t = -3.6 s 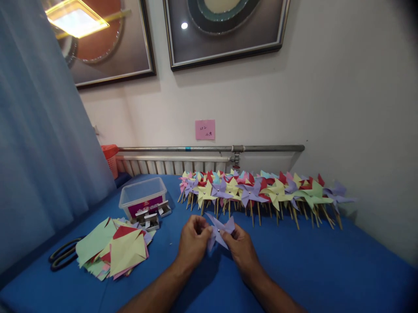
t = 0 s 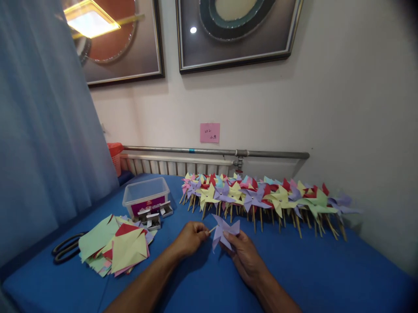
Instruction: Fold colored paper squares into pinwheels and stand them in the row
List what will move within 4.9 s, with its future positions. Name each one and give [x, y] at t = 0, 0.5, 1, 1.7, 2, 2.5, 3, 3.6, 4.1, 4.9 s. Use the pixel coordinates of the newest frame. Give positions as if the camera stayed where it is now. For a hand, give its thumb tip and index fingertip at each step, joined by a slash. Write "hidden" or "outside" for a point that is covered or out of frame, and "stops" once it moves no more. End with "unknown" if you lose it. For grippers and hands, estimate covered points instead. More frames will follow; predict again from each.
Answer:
purple paper pinwheel: [224, 232] [223, 234] [223, 234] [224, 233] [224, 233] [223, 232] [223, 232] [224, 232] [225, 230] [212, 211]
left hand: [212, 233]/[209, 237] [211, 238]/[212, 242] [211, 239]/[212, 243] [212, 239]/[214, 244] [212, 239]/[215, 245] [211, 239]/[214, 245] [213, 240]/[214, 246] [215, 240]/[215, 246] [215, 239]/[216, 244] [211, 231]/[206, 233]
right hand: [223, 230]/[222, 228] [221, 230]/[221, 227] [220, 231]/[221, 227] [220, 231]/[220, 227] [221, 230]/[221, 228] [222, 230]/[223, 227] [221, 229]/[223, 228] [222, 229]/[223, 228] [223, 228]/[225, 225] [218, 233]/[218, 237]

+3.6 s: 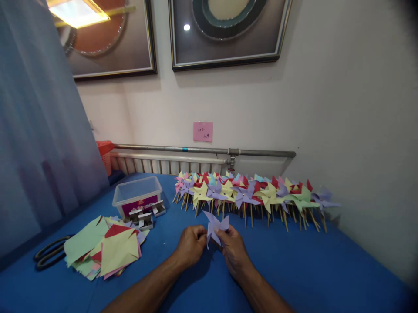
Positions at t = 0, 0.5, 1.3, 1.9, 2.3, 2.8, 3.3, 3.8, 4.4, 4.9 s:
purple paper pinwheel: [216, 229] [217, 227] [204, 208] [208, 206] [203, 208] [212, 204] [207, 207] stops
thin wooden stick: hidden hidden [201, 234] [206, 230] [203, 228] [210, 223] stops
left hand: [207, 236]/[207, 243] [207, 236]/[208, 241] [203, 228]/[198, 230] [208, 228]/[203, 230] [197, 219]/[194, 225] [202, 224]/[199, 230] [207, 230]/[203, 234] [207, 229]/[202, 235] [208, 228]/[203, 235] [207, 231]/[205, 237]
right hand: [214, 226]/[215, 224] [215, 225]/[217, 222] [209, 230]/[210, 234] [204, 235]/[206, 243] [204, 237]/[205, 244] [207, 231]/[209, 240] [203, 234]/[205, 242] [205, 235]/[206, 242] [207, 235]/[207, 241] [208, 234]/[208, 240]

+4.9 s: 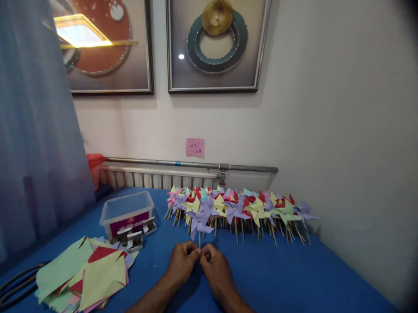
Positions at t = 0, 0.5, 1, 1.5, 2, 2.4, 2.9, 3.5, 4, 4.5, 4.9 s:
purple paper pinwheel: [199, 221] [218, 219] [289, 217] [274, 216] stops
thin wooden stick: [200, 240] [219, 237] [290, 235] [277, 234] stops
left hand: [200, 248]/[198, 256] [195, 251]/[195, 259] [195, 254]/[195, 261] [195, 256]/[195, 263] [195, 257]/[195, 265] [194, 257]/[195, 264] [195, 257]/[195, 265] [195, 260]/[195, 265] [190, 260]/[190, 264] [109, 276]/[110, 272] [104, 281]/[102, 274]
right hand: [201, 252]/[200, 259] [221, 248]/[220, 254] [290, 243]/[288, 247] [281, 242]/[278, 247] [281, 243]/[278, 248] [279, 242]/[278, 248] [280, 241]/[280, 245] [187, 273]/[187, 277] [189, 260]/[189, 269] [186, 260]/[193, 274] [187, 259]/[194, 273]

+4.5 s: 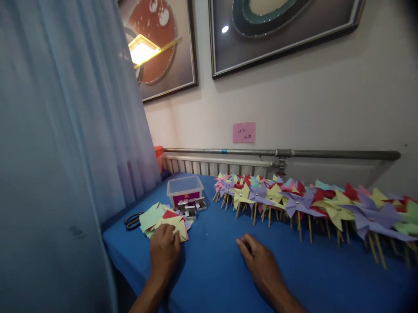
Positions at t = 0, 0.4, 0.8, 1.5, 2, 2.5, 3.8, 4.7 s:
yellow paper square: [172, 228] [172, 228] [174, 228] [181, 208] [239, 211] [258, 228] [249, 234] [255, 230]
left hand: [177, 231]/[177, 229] [173, 233]/[171, 229] [175, 234]/[175, 228] [181, 213]/[182, 214] [235, 208]/[232, 213] [248, 231]/[251, 226] [245, 225]/[244, 223] [239, 213]/[242, 223]
right hand: [236, 237]/[243, 252] [237, 238]/[245, 252] [238, 238]/[244, 252] [237, 236]/[242, 250] [258, 223]/[254, 229] [262, 222]/[254, 221] [248, 230]/[255, 216] [261, 223]/[259, 224]

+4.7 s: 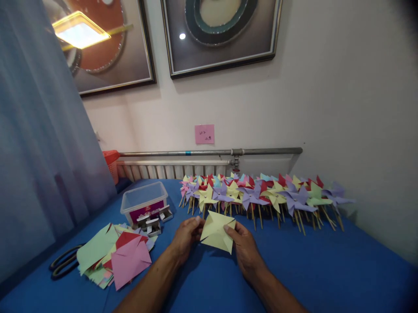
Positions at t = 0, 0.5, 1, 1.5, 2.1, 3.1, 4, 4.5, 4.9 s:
yellow paper square: [218, 231] [214, 237] [220, 238] [219, 238] [215, 239] stops
left hand: [203, 217]/[206, 227] [211, 225]/[204, 228] [211, 235]/[214, 233] [210, 237]/[213, 236] [215, 235]/[206, 237] [213, 236]/[207, 238] [214, 237]/[206, 238] [215, 237]/[206, 239] [218, 237]/[208, 240]
right hand: [223, 224]/[222, 223] [215, 230]/[210, 228] [216, 230]/[213, 229] unknown

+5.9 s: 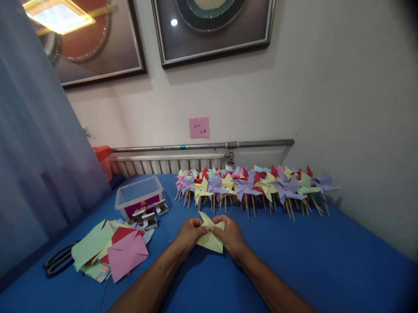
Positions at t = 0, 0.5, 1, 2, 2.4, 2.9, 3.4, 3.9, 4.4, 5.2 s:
yellow paper square: [211, 232] [205, 224] [206, 226] [208, 228] [208, 228] [207, 229] [201, 224] [200, 220] [202, 221] [207, 226]
left hand: [213, 227]/[203, 230] [205, 222]/[201, 223] [209, 222]/[202, 225] [211, 224]/[204, 227] [210, 224]/[203, 227] [210, 226]/[204, 227] [203, 221]/[198, 222] [203, 221]/[196, 221] [204, 222]/[197, 221] [212, 225]/[206, 227]
right hand: [209, 227]/[212, 222] [212, 217]/[210, 217] [207, 222]/[208, 217] [208, 222]/[212, 216] [209, 222]/[212, 215] [209, 224]/[210, 215] [209, 227]/[210, 209] [205, 224]/[204, 227] [207, 227]/[210, 232] [205, 222]/[206, 220]

